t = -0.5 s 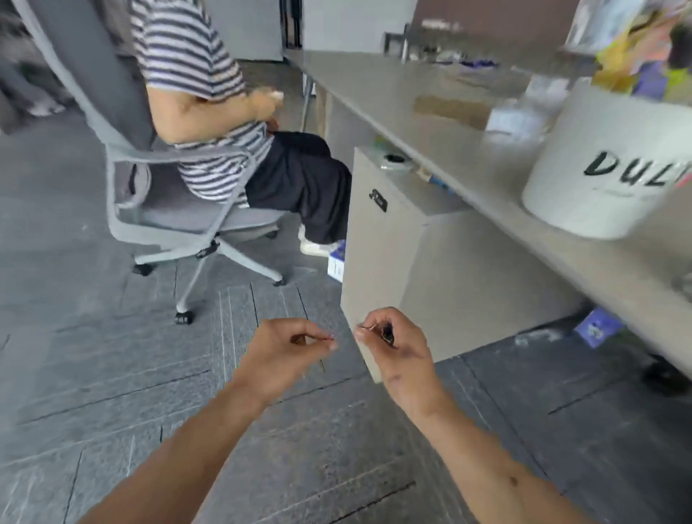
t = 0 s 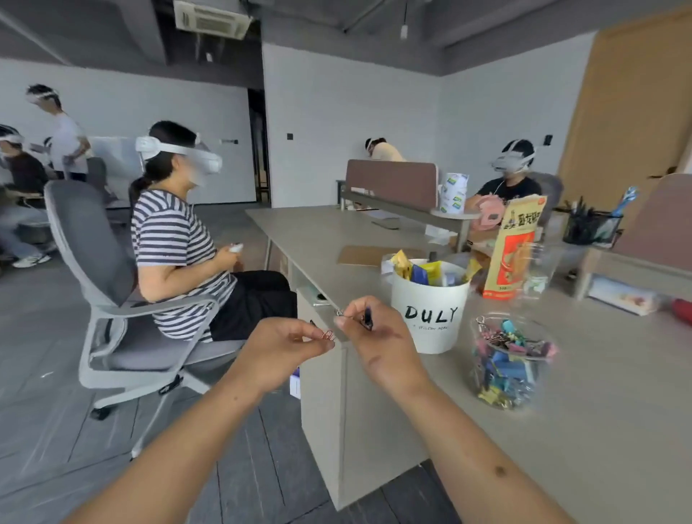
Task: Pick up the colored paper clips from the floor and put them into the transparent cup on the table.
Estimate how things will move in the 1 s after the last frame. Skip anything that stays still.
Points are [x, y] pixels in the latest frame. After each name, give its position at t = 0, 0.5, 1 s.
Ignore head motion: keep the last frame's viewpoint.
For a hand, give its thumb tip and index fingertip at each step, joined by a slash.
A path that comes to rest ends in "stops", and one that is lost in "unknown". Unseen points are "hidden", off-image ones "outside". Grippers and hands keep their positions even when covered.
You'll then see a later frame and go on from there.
small colored binder clip: [323, 335] [509, 319] [523, 322]
black binder clip: [367, 319] [584, 287] [579, 298]
left hand: [334, 342]/[328, 345] [512, 325]/[506, 321] [517, 325]/[526, 307]
right hand: [336, 317]/[344, 321] [541, 288]/[558, 291] [554, 306]/[557, 310]

